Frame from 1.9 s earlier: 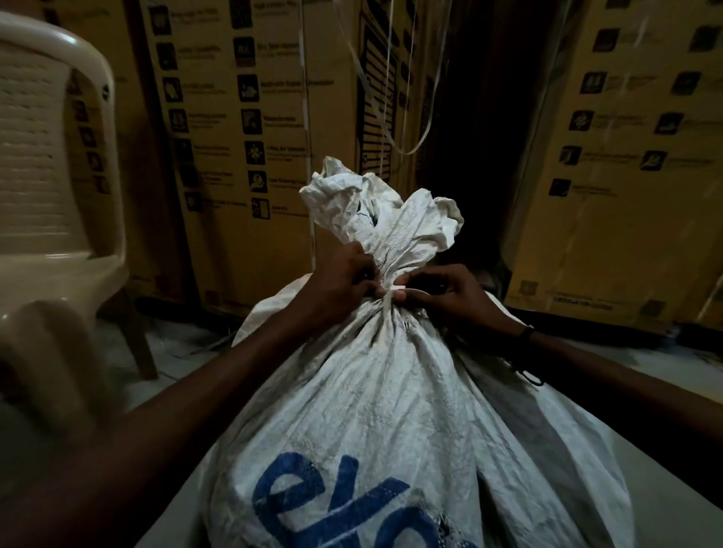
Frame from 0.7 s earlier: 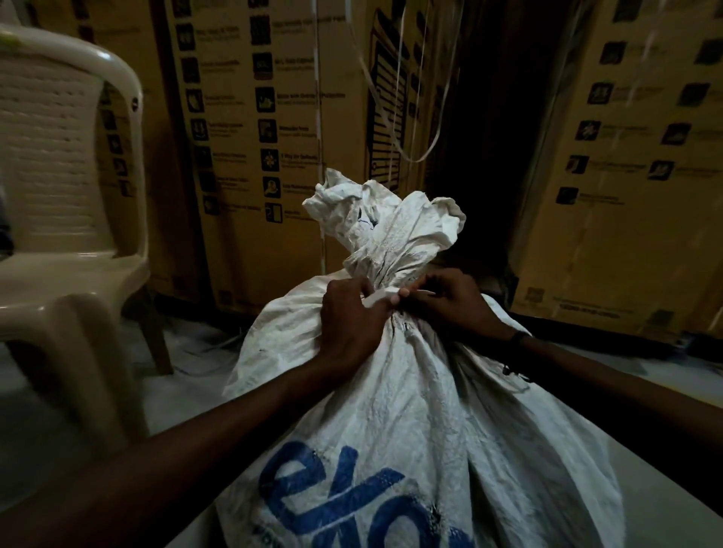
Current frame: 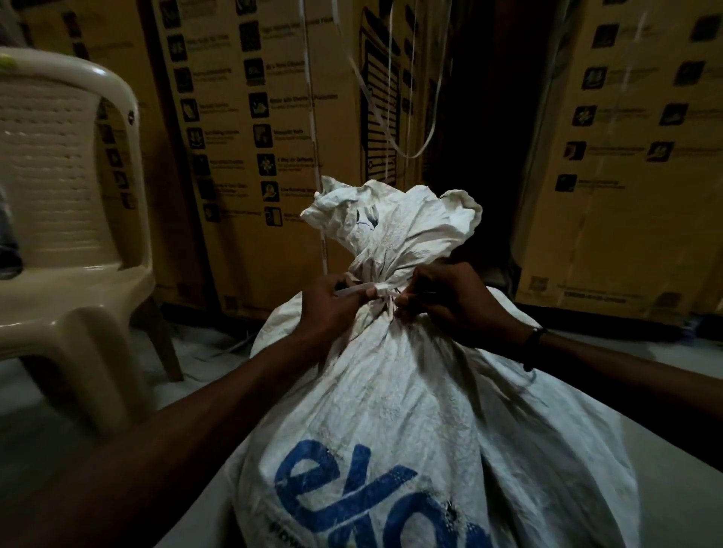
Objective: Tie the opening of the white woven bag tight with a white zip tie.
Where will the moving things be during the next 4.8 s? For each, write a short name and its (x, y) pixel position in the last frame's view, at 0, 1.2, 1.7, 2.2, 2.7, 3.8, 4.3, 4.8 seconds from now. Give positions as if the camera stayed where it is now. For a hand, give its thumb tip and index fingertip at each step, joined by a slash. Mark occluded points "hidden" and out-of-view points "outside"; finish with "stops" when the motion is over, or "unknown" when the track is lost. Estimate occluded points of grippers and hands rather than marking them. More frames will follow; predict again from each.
white woven bag with blue logo: (412, 401) (408, 396) (406, 388) (408, 389) (411, 391) (409, 394) (404, 393) (404, 389)
white zip tie: (373, 288) (366, 292) (371, 281) (375, 283) (377, 284) (369, 287) (359, 287) (358, 287)
left hand: (377, 290)/(358, 303) (369, 286)/(357, 302) (373, 287)/(358, 301) (376, 291)/(367, 298) (378, 293)/(371, 294) (373, 289)/(357, 302) stops
right hand: (404, 295)/(420, 304) (383, 290)/(381, 296) (390, 280)/(390, 303) (394, 276)/(399, 289) (398, 281)/(407, 294) (394, 293)/(397, 289) (372, 289)/(385, 300) (366, 290)/(383, 287)

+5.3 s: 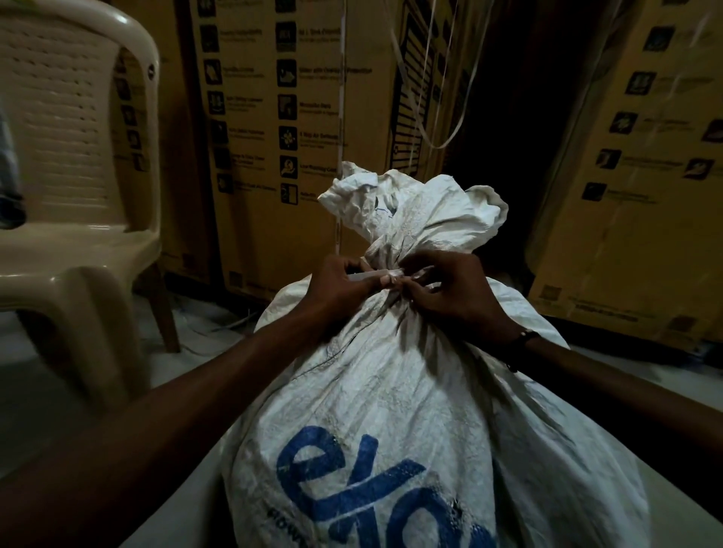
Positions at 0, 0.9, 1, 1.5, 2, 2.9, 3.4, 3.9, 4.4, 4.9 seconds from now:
white woven bag with blue logo: (418, 388) (414, 387) (414, 387) (414, 386) (414, 387) (415, 386) (434, 388) stops
white zip tie: (381, 275) (389, 281) (380, 285) (382, 286) (382, 286) (377, 277) (413, 281) stops
left hand: (391, 277)/(376, 288) (390, 280)/(383, 290) (370, 273)/(380, 275) (391, 285)/(394, 273) (371, 283)/(368, 282) (373, 280)/(368, 283) (405, 282)/(405, 275) (409, 274)/(418, 271) (414, 277)/(408, 271) (415, 274)/(407, 257)
right hand: (404, 278)/(404, 265) (401, 282)/(404, 285) (402, 281)/(405, 288) (400, 284)/(406, 284) (400, 281)/(405, 284) (411, 290)/(398, 274) (443, 299)/(430, 287) (439, 288)/(430, 279) (439, 283)/(432, 276) (435, 289)/(430, 281)

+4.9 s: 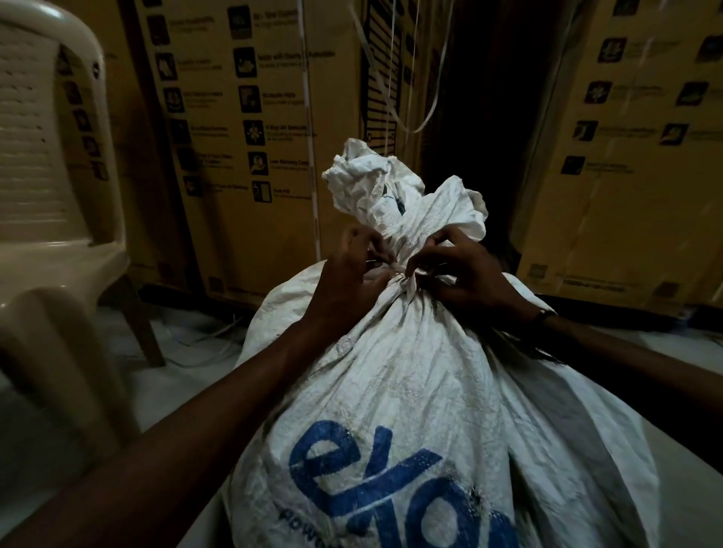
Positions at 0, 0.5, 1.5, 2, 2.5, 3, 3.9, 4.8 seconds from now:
white woven bag with blue logo: (424, 381) (421, 381) (418, 384) (414, 390) stops
white zip tie: (400, 272) (402, 273) (399, 273) (395, 277) (391, 274) (392, 274) (386, 275) (389, 280)
left hand: (395, 267)/(385, 249) (389, 270)/(387, 253) (390, 271)/(388, 265) (383, 285)/(377, 286) (380, 284)/(380, 271) (380, 282)/(372, 272) (374, 281)/(368, 267) (389, 284)/(387, 276)

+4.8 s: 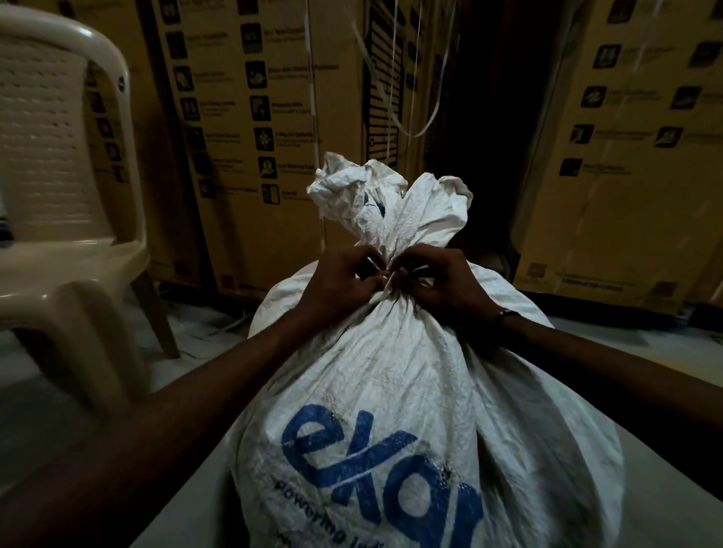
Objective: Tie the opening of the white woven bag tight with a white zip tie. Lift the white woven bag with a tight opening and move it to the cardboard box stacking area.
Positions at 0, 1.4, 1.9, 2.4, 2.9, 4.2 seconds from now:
white woven bag with blue logo: (407, 376) (410, 380) (411, 382) (411, 383) (412, 381) (439, 213)
white zip tie: (385, 275) (403, 274) (409, 274) (407, 277) (395, 266) hidden
left hand: (385, 279)/(383, 271) (392, 287)/(393, 259) (397, 268)/(393, 263) (393, 266)/(391, 265) (384, 243)/(382, 243) (403, 148)/(386, 118)
right hand: (398, 275)/(398, 267) (416, 284)/(417, 267) (424, 275)/(418, 269) (421, 282)/(416, 272) (410, 247)/(423, 250) (453, 182)/(426, 169)

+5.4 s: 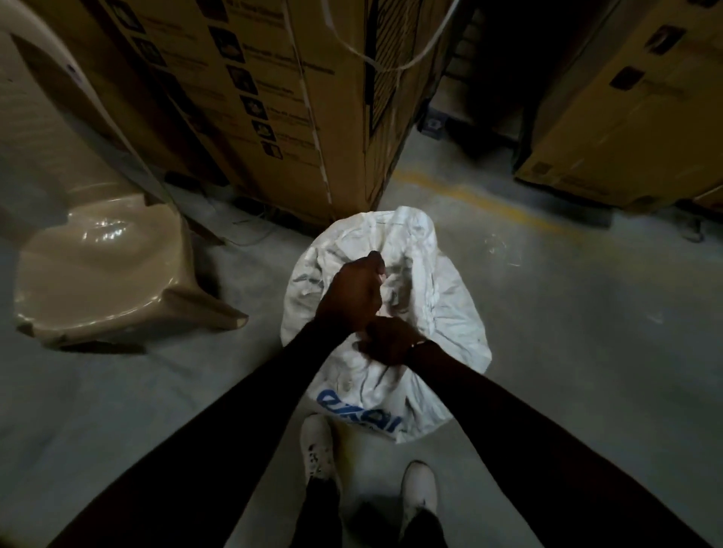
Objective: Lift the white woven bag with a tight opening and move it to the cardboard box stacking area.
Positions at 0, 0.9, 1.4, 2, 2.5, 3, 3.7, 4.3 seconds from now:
white woven bag with blue logo: (386, 325) (377, 319) (378, 313) (377, 316) (372, 310) (370, 309) stops
left hand: (369, 286)/(378, 279) (361, 326)/(365, 285) (364, 322)/(344, 297) (396, 332)/(343, 300) (355, 270)/(340, 277) (358, 252)/(358, 236) (311, 222)/(315, 235) (366, 231)/(337, 221)
right hand: (356, 342)/(360, 322) (369, 326)/(390, 291) (414, 287)/(416, 275) (427, 268)/(425, 243) (373, 286)/(389, 240) (363, 269)/(379, 233) (378, 246)/(379, 241) (363, 221)/(370, 223)

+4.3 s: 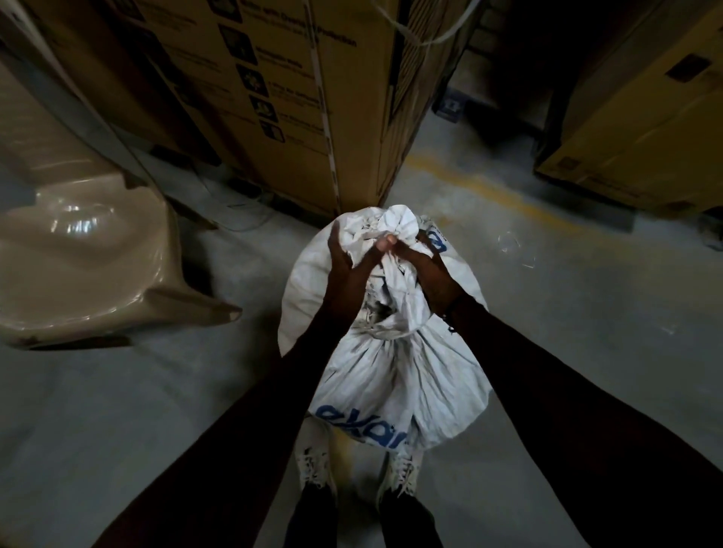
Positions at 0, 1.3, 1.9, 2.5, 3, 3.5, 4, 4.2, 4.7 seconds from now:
white woven bag with blue logo: (384, 330) (393, 328) (407, 340) (465, 491) hidden hidden hidden hidden hidden
left hand: (386, 245)/(350, 227) (393, 229)/(385, 229) (403, 253)/(399, 257) (615, 254)/(574, 249) unknown
right hand: (385, 235)/(388, 230) (396, 228)/(391, 228) (417, 246)/(407, 258) (647, 253)/(557, 280) unknown

